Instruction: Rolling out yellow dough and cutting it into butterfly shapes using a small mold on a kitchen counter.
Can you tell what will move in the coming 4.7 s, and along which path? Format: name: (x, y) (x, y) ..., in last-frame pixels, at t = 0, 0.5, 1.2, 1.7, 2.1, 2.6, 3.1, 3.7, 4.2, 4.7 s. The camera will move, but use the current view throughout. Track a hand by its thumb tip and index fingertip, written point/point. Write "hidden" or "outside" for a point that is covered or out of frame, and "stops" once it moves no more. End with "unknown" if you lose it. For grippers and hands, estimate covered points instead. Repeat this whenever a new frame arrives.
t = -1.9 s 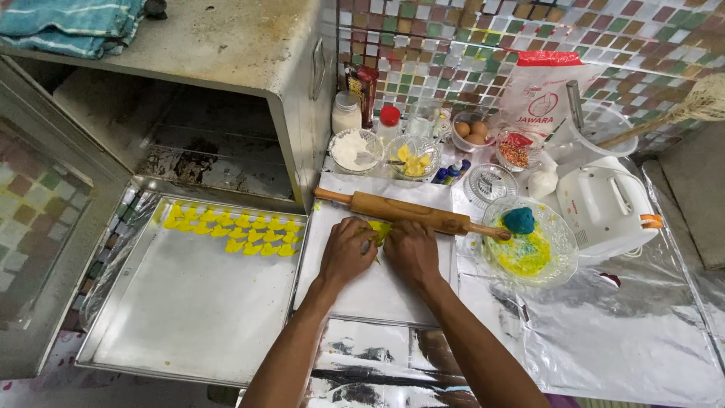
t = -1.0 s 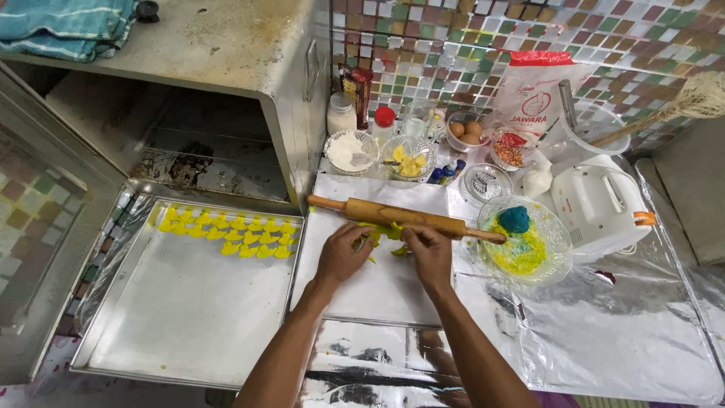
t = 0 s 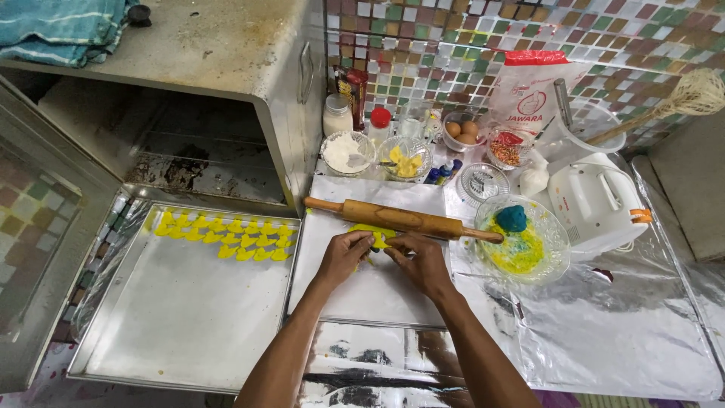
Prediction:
yellow dough butterfly: (379, 241) (366, 236) (272, 244) (208, 250) stops
left hand: (372, 240)/(376, 239) (365, 245)/(364, 232) (251, 233)/(249, 229) (201, 250)/(197, 248) (202, 249)/(198, 245) (201, 249)/(197, 247) (200, 248)/(197, 242) (194, 252)/(196, 243) (200, 241)/(195, 237) (326, 242)/(325, 235)
right hand: (388, 253)/(387, 241) (388, 252)/(393, 240) (390, 252)/(393, 241) (390, 253)/(393, 241) (390, 253)/(393, 241) (391, 253)/(394, 241) (391, 252)/(394, 241) (392, 252)/(394, 241) (392, 251)/(394, 240) (409, 251)/(410, 228)

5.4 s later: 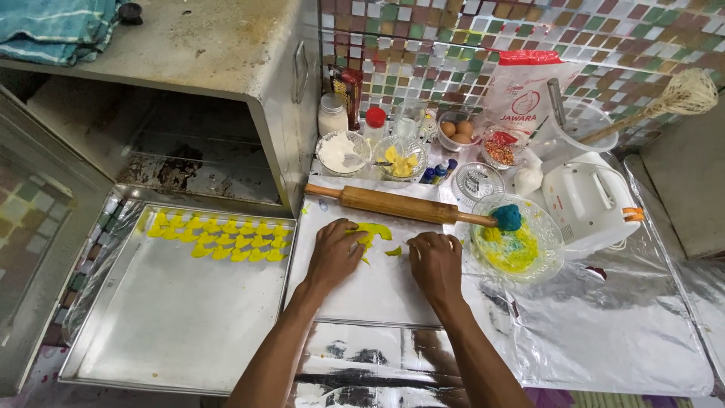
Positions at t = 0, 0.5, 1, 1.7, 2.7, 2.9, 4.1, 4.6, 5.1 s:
left hand: (361, 246)/(363, 233) (342, 234)/(352, 227) (344, 240)/(348, 227) (354, 241)/(355, 228) (349, 242)/(360, 231) (343, 238)/(355, 218) (342, 241)/(352, 222) (356, 246)/(356, 225) (348, 244)/(355, 227)
right hand: (414, 249)/(411, 244) (376, 240)/(372, 235) (371, 242)/(365, 236) (377, 242)/(370, 229) (366, 239)/(359, 236) (369, 238)/(369, 241) (365, 232)/(366, 235) (382, 232)/(373, 227) (382, 233)/(376, 231)

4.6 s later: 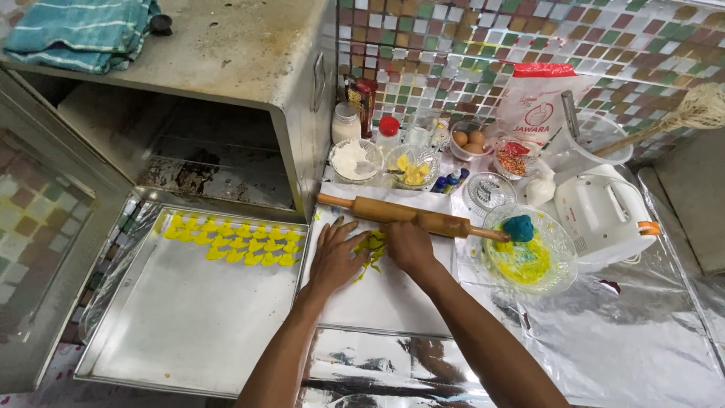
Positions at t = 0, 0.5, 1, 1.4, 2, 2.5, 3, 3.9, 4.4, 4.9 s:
small metal butterfly mold: (379, 241) (374, 242) (379, 251) (383, 258) (382, 266) stops
left hand: (366, 253)/(368, 232) (359, 251)/(366, 233) (351, 247)/(362, 233) (351, 248)/(360, 237) (350, 246)/(360, 238) (350, 246)/(360, 238) (350, 246)/(359, 239) (347, 258)/(364, 260) (345, 252)/(352, 257) (347, 249)/(356, 243)
right hand: (393, 240)/(384, 235) (393, 240)/(387, 238) (400, 254)/(396, 247) (399, 248)/(392, 242) (391, 246)/(383, 236) (380, 251)/(386, 250) (381, 253)/(384, 251) (380, 248)/(384, 243) (376, 250)/(380, 252) (383, 237)/(384, 231)

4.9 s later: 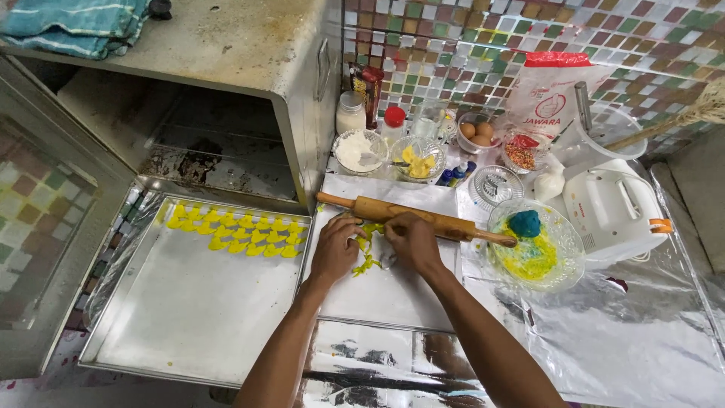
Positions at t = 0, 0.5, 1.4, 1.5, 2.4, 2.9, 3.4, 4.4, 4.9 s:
yellow dough butterfly: hidden (388, 229) (386, 238) (386, 238) (339, 227) (205, 232) (196, 239) stops
left hand: (351, 241)/(360, 235) (359, 227)/(355, 216) (378, 241)/(382, 219) (379, 242)/(383, 221) (330, 233)/(332, 225) (198, 237)/(197, 233) (186, 241)/(186, 239) (186, 239)/(186, 236) (194, 230)/(195, 226)
right hand: (387, 230)/(388, 224) (399, 226)/(394, 230) (394, 249)/(390, 235) (394, 250)/(392, 239) (411, 242)/(412, 234) stops

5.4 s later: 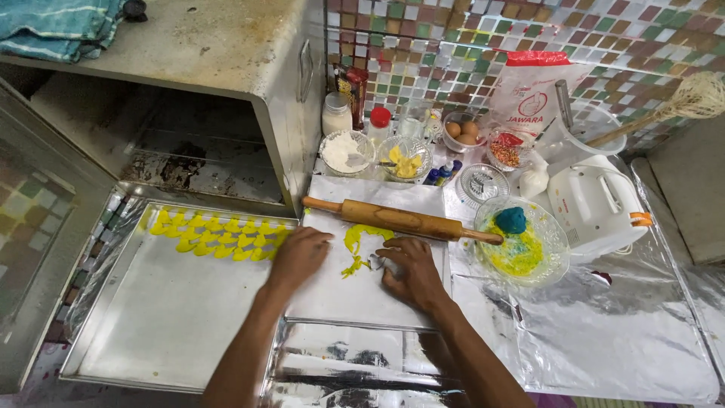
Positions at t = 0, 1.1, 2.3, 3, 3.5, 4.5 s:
small metal butterfly mold: (376, 262) (364, 241) (355, 235) (355, 233) (354, 233) hidden
left hand: (324, 246)/(330, 236) (341, 235)/(353, 222) (345, 237)/(349, 226) (343, 236)/(348, 225) stops
right hand: (388, 272)/(380, 254) (371, 245)/(365, 237) (367, 237)/(358, 229) (375, 234)/(363, 219) (355, 245)/(353, 222) (353, 242)/(359, 229)

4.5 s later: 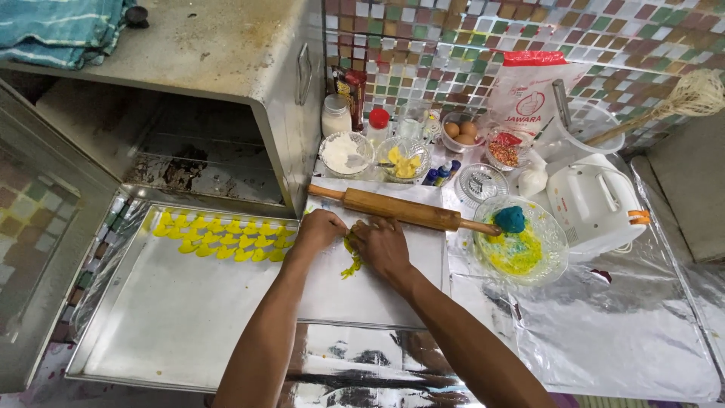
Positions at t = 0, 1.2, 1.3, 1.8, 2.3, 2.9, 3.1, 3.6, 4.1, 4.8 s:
left hand: (346, 232)/(343, 230) (346, 235)/(327, 233) (345, 232)/(328, 234) (340, 225)/(330, 232) (337, 229)/(333, 230) (341, 235)/(337, 236) (339, 233)/(336, 234) (338, 232)/(335, 234) (337, 230)/(336, 232) (337, 231)/(339, 226)
right hand: (352, 242)/(357, 228) (352, 242)/(354, 230) (351, 243)/(352, 229) (348, 241)/(350, 217) (362, 244)/(357, 234) (374, 245)/(373, 234) (360, 249)/(366, 240) (363, 249)/(365, 247) (351, 256)/(359, 250) (373, 244)/(366, 239)

